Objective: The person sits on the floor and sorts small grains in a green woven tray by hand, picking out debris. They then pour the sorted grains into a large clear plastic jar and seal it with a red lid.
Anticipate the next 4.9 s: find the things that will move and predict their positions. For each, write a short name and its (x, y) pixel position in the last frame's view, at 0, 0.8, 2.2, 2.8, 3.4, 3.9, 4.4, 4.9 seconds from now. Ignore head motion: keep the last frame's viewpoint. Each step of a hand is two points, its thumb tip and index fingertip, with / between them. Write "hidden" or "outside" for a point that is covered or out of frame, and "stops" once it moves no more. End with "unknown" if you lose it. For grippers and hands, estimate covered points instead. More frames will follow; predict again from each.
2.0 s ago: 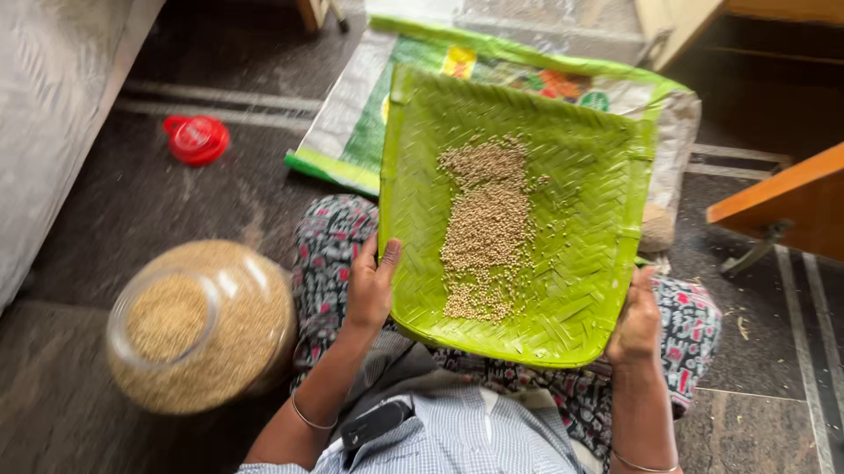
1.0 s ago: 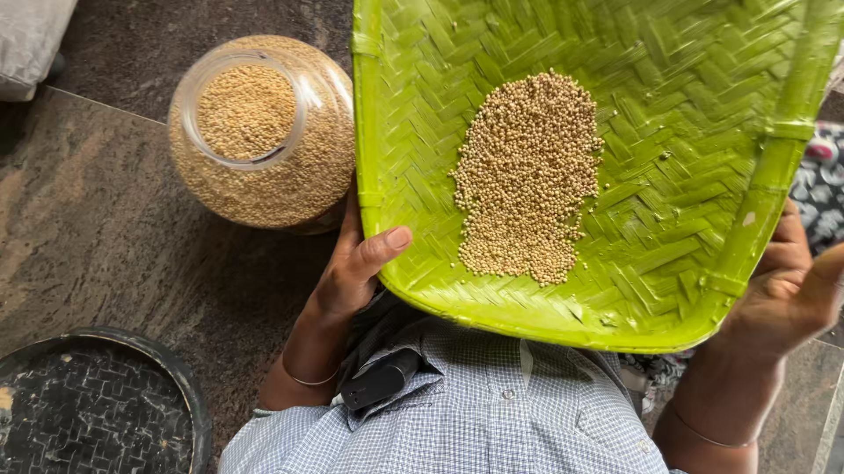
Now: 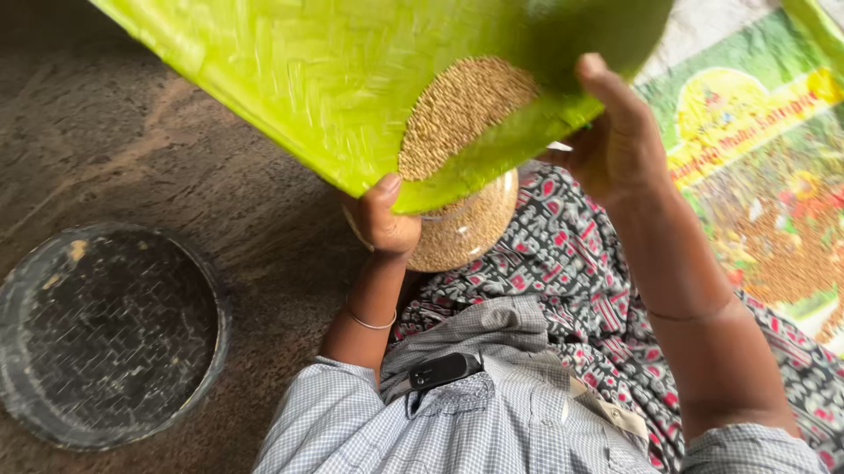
green woven tray: (409, 72) (310, 62) (401, 217) (154, 136) (84, 345) (87, 329) stops
large clear plastic jar: (448, 226) (448, 226) (448, 226) (448, 226) (448, 226) (415, 172) (418, 139) (418, 130)
left hand: (389, 184)/(369, 163) (298, 137)/(316, 108) (344, 164)/(346, 137) (100, 231)/(99, 205) (94, 400)/(102, 446) (390, 134)/(399, 105) (376, 140)/(384, 89) (375, 132)/(374, 81)
right hand: (600, 66)/(563, 65) outside (559, 133)/(724, 3) (461, 157)/(472, 95) (421, 203)/(428, 190) (431, 120)/(421, 106) (434, 89)/(425, 76) (448, 84)/(437, 66)

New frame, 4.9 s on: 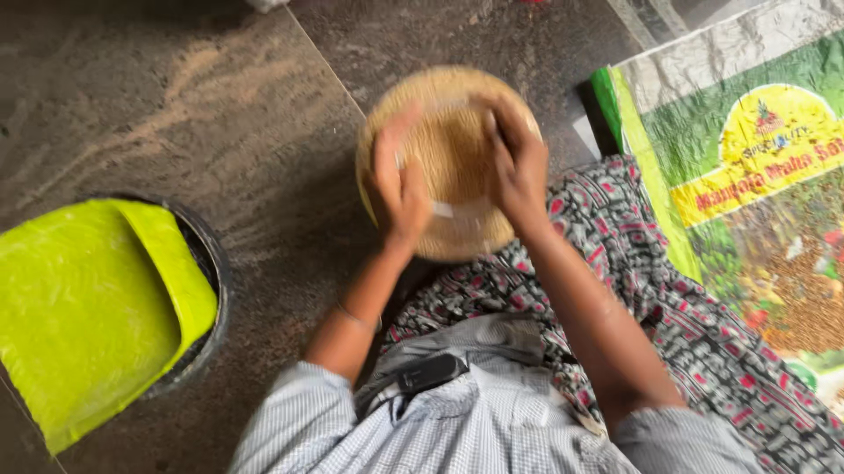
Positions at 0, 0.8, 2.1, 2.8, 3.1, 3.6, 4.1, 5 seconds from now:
large clear plastic jar: (451, 163) (462, 180) stops
red jar lid: (530, 3) (530, 3) (609, 28) (637, 215) (596, 316) (584, 207) (487, 169) (470, 172)
left hand: (405, 160)/(412, 109) (703, 269)/(735, 275) outside/(685, 7) (662, 234)/(673, 204) (597, 318)/(620, 280) (423, 227)/(405, 184) (469, 253)/(384, 148) (469, 233)/(406, 136)
right hand: (490, 118)/(481, 96) (677, 299)/(668, 316) (648, 296)/(654, 297) (711, 282)/(711, 274) (779, 365)/(688, 278) (580, 275)/(607, 160) (459, 218)/(450, 113) (467, 174)/(460, 123)

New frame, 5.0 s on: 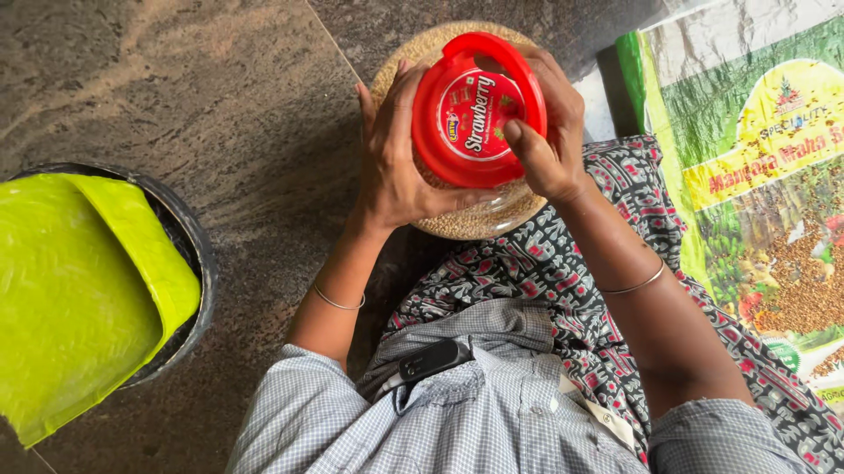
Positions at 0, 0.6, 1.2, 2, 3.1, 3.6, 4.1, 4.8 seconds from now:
red jar lid: (477, 115) (482, 108) (481, 109) (475, 111) (471, 119) (465, 108) (463, 112) (460, 118)
left hand: (492, 193)/(425, 67) (465, 194)/(448, 41) (479, 195)/(431, 59) (482, 197)/(412, 72) (430, 222)/(367, 76) (475, 210)/(366, 84) (469, 207)/(360, 83) (469, 223)/(365, 87)
right hand: (509, 124)/(496, 55) (513, 145)/(516, 75) (470, 184)/(498, 25) (482, 152)/(483, 38) (401, 207)/(406, 96) (447, 191)/(414, 67) unknown

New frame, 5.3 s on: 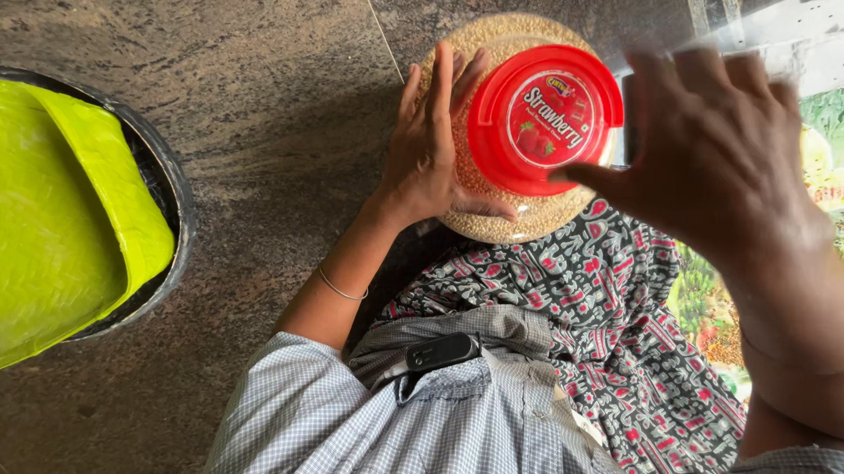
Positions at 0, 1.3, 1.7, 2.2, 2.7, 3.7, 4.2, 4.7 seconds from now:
red jar lid: (545, 118) (548, 125) (544, 116) (560, 118) (547, 122) (544, 130) (561, 113) (568, 111)
left hand: (510, 221)/(445, 59) (523, 222)/(452, 53) (525, 199)/(452, 59) (523, 221)/(457, 55) (519, 223)/(459, 50) (525, 209)/(468, 57) (527, 194)/(489, 51) (556, 203)/(513, 40)
right hand: (557, 178)/(614, 86) (517, 149)/(585, 35) (480, 174)/(520, 58) (551, 181)/outside (507, 172)/(529, 50) (485, 177)/(507, 74) (482, 153)/(548, 44) (588, 99)/(604, 7)

